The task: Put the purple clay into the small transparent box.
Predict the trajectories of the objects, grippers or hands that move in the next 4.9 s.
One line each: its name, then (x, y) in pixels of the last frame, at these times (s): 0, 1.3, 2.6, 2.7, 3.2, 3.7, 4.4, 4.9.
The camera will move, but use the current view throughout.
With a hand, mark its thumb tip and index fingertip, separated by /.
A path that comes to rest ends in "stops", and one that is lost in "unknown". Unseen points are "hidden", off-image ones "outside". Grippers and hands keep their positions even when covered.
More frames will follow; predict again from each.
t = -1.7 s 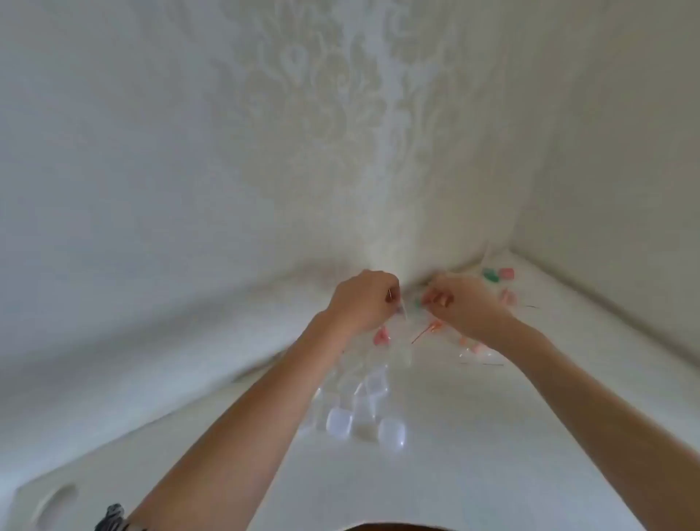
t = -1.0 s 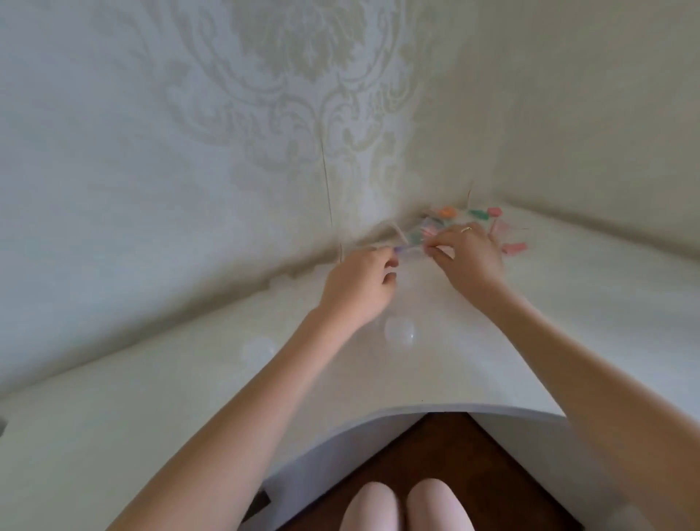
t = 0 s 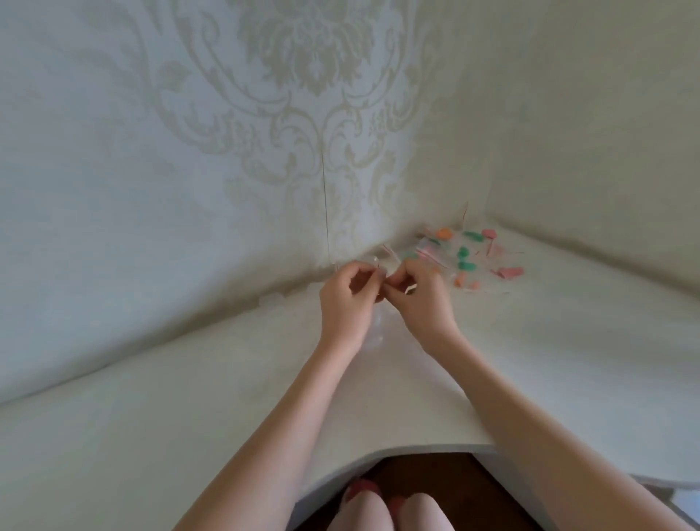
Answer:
purple clay: hidden hidden (369, 262) (369, 264) (381, 272) (379, 274) (375, 275) (373, 282)
clear zip bag: (378, 287) (385, 301) (390, 277) (391, 278) (396, 280) (394, 277) (385, 281) (390, 284)
left hand: (380, 270)/(382, 279) (378, 274)/(374, 293) (359, 269)/(364, 261) (360, 273)/(366, 267) (382, 279)/(373, 280) (370, 286)/(363, 265) (348, 266)/(355, 267) (363, 272)/(365, 277)
right hand: (378, 285)/(393, 292) (388, 282)/(394, 297) (396, 286)/(376, 249) (394, 277)/(383, 264) (384, 284)/(375, 262) (391, 282)/(378, 264) (403, 297)/(373, 262) (375, 289)/(368, 276)

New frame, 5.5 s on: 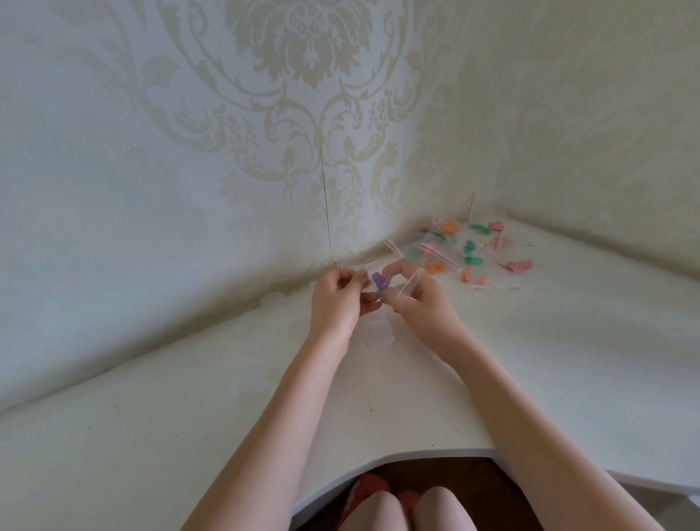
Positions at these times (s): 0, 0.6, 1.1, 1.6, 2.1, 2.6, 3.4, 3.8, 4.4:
purple clay: (380, 281) (376, 279) (376, 280) (397, 283) hidden hidden hidden hidden hidden
clear zip bag: (388, 284) (384, 278) (378, 280) (341, 278) (356, 268) (413, 266) (649, 262) (596, 292) (638, 294)
small transparent box: (377, 335) (377, 335) (377, 335) (377, 335) (377, 335) (387, 327) (403, 313) (426, 318) (430, 318)
left hand: (361, 270)/(365, 280) (352, 256)/(351, 270) (349, 259)/(346, 271) (304, 261)/(301, 266) (331, 264)/(344, 251) (402, 283)/(396, 255) (408, 316)/(419, 289) (440, 330)/(426, 290) (437, 330)/(427, 303)
right hand: (378, 284)/(380, 288) (370, 283)/(374, 284) (371, 286)/(370, 283) (399, 290)/(392, 288) (432, 303)/(424, 300) (415, 265)/(407, 291) (641, 285)/(639, 271) (456, 291)/(446, 287) (569, 292)/(579, 278)

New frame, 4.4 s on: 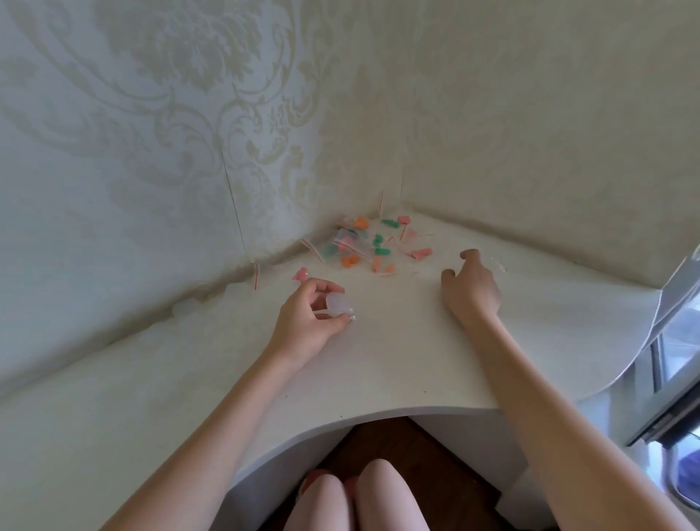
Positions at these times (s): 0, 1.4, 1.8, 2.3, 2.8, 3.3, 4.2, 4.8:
purple clay: hidden hidden hidden hidden (355, 298) (346, 312) stops
small transparent box: (339, 305) (342, 303) (343, 309) (314, 305) (340, 311) stops
left hand: (347, 316)/(338, 292) (347, 317)/(339, 292) (344, 323)/(339, 293) (325, 294)/(331, 291) (340, 296)/(343, 299) (343, 300)/(354, 302) (333, 287)/(354, 304) (350, 315)/(359, 305)
right hand: (456, 271)/(464, 258) (360, 293)/(354, 302) (373, 282)/(357, 289) (369, 285)/(365, 277) (356, 292)/(361, 298) (345, 310)/(349, 301) (346, 298)/(356, 300) (350, 293)/(358, 299)

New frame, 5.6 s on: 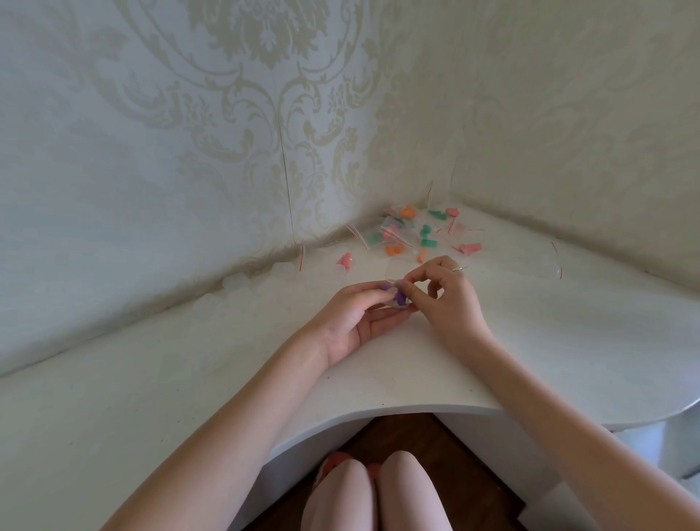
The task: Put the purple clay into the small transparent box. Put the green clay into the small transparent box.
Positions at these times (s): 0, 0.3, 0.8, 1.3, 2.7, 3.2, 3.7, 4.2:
purple clay: (399, 297) (396, 303) (395, 301) (384, 298) (200, 289) (212, 310) (206, 310) (206, 310)
small transparent box: (396, 298) (395, 303) (393, 301) (385, 296) (199, 288) (212, 308) (206, 310) (206, 310)
green clay: (429, 243) (429, 243) (429, 243) (429, 243) (429, 243) (429, 243) (429, 243) (377, 229)
clear zip bag: hidden hidden hidden (440, 252) (440, 252) (440, 252) (440, 253) (389, 229)
left hand: (399, 296)/(412, 288) (398, 307)/(410, 298) (393, 297)/(407, 293) (384, 279)/(398, 290) (193, 265)/(187, 274) (198, 294)/(199, 290) (315, 281)/(318, 270) (361, 282)/(357, 272)
right hand: (397, 283)/(402, 286) (393, 289)/(380, 276) (394, 290)/(400, 282) (408, 281)/(397, 279) (236, 332)/(221, 309) (355, 243)/(347, 237) (434, 265)/(435, 260) (409, 238)/(406, 235)

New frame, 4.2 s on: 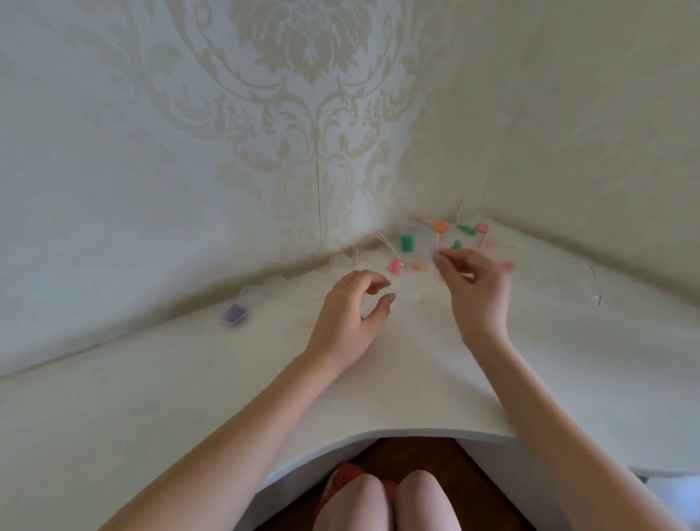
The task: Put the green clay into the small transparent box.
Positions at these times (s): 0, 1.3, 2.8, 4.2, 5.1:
green clay: (407, 243) hidden hidden hidden (376, 277)
clear zip bag: (421, 245) (382, 282) (390, 296) (381, 294) (393, 285)
left hand: (388, 296)/(384, 285) (372, 281)/(370, 296) (382, 277)/(379, 301) (369, 273)/(360, 290) (364, 275)/(369, 272)
right hand: (440, 255)/(437, 251) (384, 286)/(394, 312) (396, 278)/(393, 308) (395, 289)/(408, 296) (397, 301)/(378, 256)

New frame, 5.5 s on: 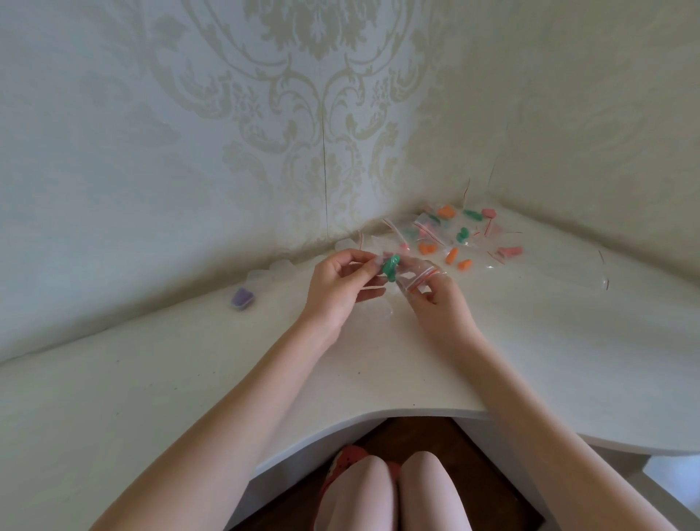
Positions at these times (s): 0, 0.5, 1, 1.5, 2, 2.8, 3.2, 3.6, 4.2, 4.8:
green clay: (390, 267) (385, 273) (384, 279) (382, 284) (404, 267) (363, 290) (367, 296) hidden hidden (320, 266)
clear zip bag: (406, 272) (402, 276) (398, 279) (389, 279) (361, 260) (375, 248) (372, 251) (456, 234) (602, 253) (602, 264)
left hand: (378, 262)/(379, 263) (373, 271)/(371, 267) (369, 272)/(374, 268) (362, 263)/(365, 267) (339, 249)/(348, 249) (359, 264)/(398, 259) (377, 268)/(378, 265) (383, 246)/(381, 259) (376, 266)/(378, 273) (327, 259)/(333, 238)
right hand: (399, 277)/(387, 259) (389, 286)/(388, 280) (387, 289)/(382, 276) (385, 292)/(389, 289) (406, 272)/(405, 272) (377, 287)/(369, 275) (396, 271)/(388, 226) (476, 251)/(466, 227) (550, 271)/(553, 232) (381, 310)/(365, 288)

